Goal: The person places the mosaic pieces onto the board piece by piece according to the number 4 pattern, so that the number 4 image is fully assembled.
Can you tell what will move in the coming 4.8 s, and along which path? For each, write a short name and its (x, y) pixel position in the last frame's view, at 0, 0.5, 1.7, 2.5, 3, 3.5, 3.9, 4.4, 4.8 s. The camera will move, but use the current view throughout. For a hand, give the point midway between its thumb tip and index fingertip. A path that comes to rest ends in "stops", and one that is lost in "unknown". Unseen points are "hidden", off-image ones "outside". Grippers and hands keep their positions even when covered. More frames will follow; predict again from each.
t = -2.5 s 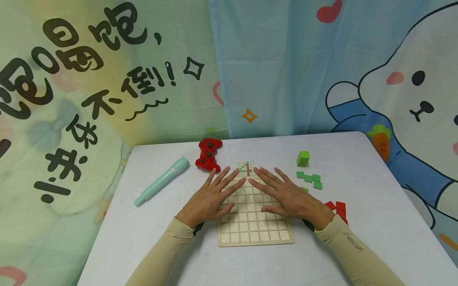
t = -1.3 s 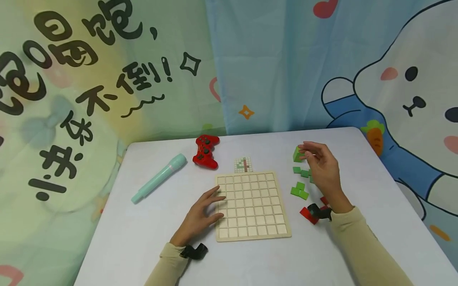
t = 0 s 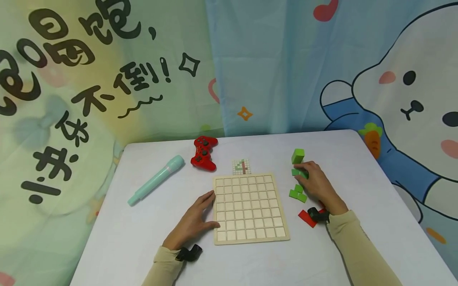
dark green square tile: (296, 172) (296, 173) (256, 180) (251, 179) stops
left hand: (224, 207) (223, 197) stops
right hand: (299, 171) (298, 172) (260, 178) (255, 179) (287, 162) (310, 160) (307, 167) (305, 174) (305, 175)

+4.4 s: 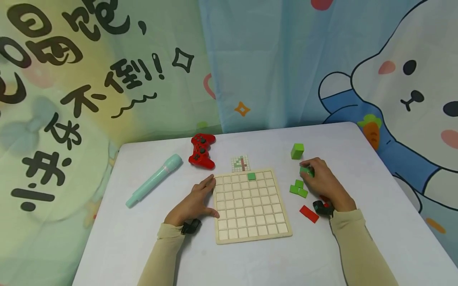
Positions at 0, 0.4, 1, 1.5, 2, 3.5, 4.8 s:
dark green square tile: (304, 170) (304, 171) (291, 168) (252, 183) (247, 184) stops
right hand: (304, 169) (305, 170) (293, 169) (255, 183) (250, 185) (299, 155) (299, 178)

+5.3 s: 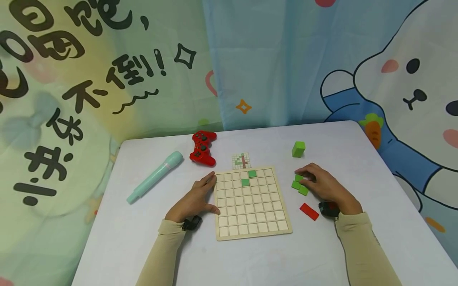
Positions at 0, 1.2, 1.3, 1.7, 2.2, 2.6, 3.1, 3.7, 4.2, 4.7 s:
lime green square tile: (298, 178) (298, 177) (297, 176) (271, 178) (243, 191) (238, 192) stops
right hand: (302, 177) (301, 176) (299, 176) (275, 178) (246, 190) (242, 191) (242, 192) (264, 180) (300, 174) (296, 182)

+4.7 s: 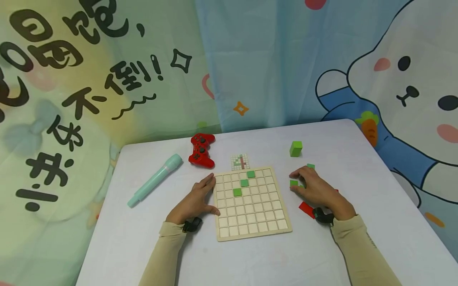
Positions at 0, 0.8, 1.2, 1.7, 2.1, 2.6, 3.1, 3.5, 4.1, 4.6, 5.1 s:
lime green square tile: (293, 184) (294, 184) (293, 182) (262, 187) (237, 199) (230, 201) stops
right hand: (294, 181) (297, 183) (297, 182) (267, 187) (242, 199) (236, 202) (235, 203) (243, 192) (305, 160) (311, 166) (313, 172)

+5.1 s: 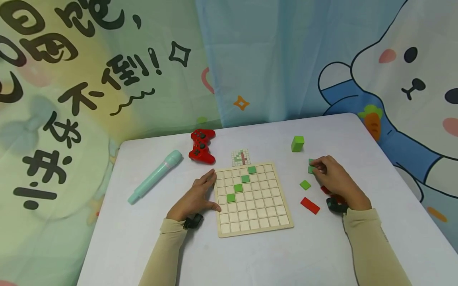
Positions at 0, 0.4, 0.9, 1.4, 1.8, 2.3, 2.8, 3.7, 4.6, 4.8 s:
dark green square tile: (311, 170) (312, 170) (311, 169) (273, 182) (242, 199) (235, 207) stops
right hand: (315, 167) (315, 170) (315, 169) (277, 181) (247, 198) (240, 207) (238, 208) (288, 172) (309, 184) (309, 185)

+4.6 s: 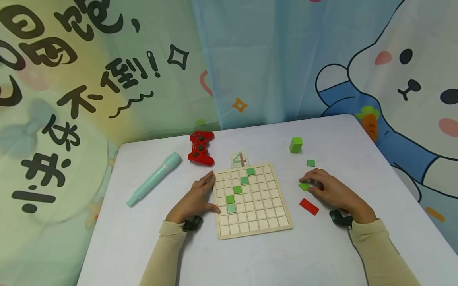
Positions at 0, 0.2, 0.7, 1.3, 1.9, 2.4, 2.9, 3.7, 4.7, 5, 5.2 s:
lime green square tile: (304, 186) (304, 187) (301, 185) (264, 195) (242, 207) stops
right hand: (308, 185) (308, 186) (305, 186) (270, 196) (247, 207) (245, 208) (245, 204) (312, 162) (313, 165) stops

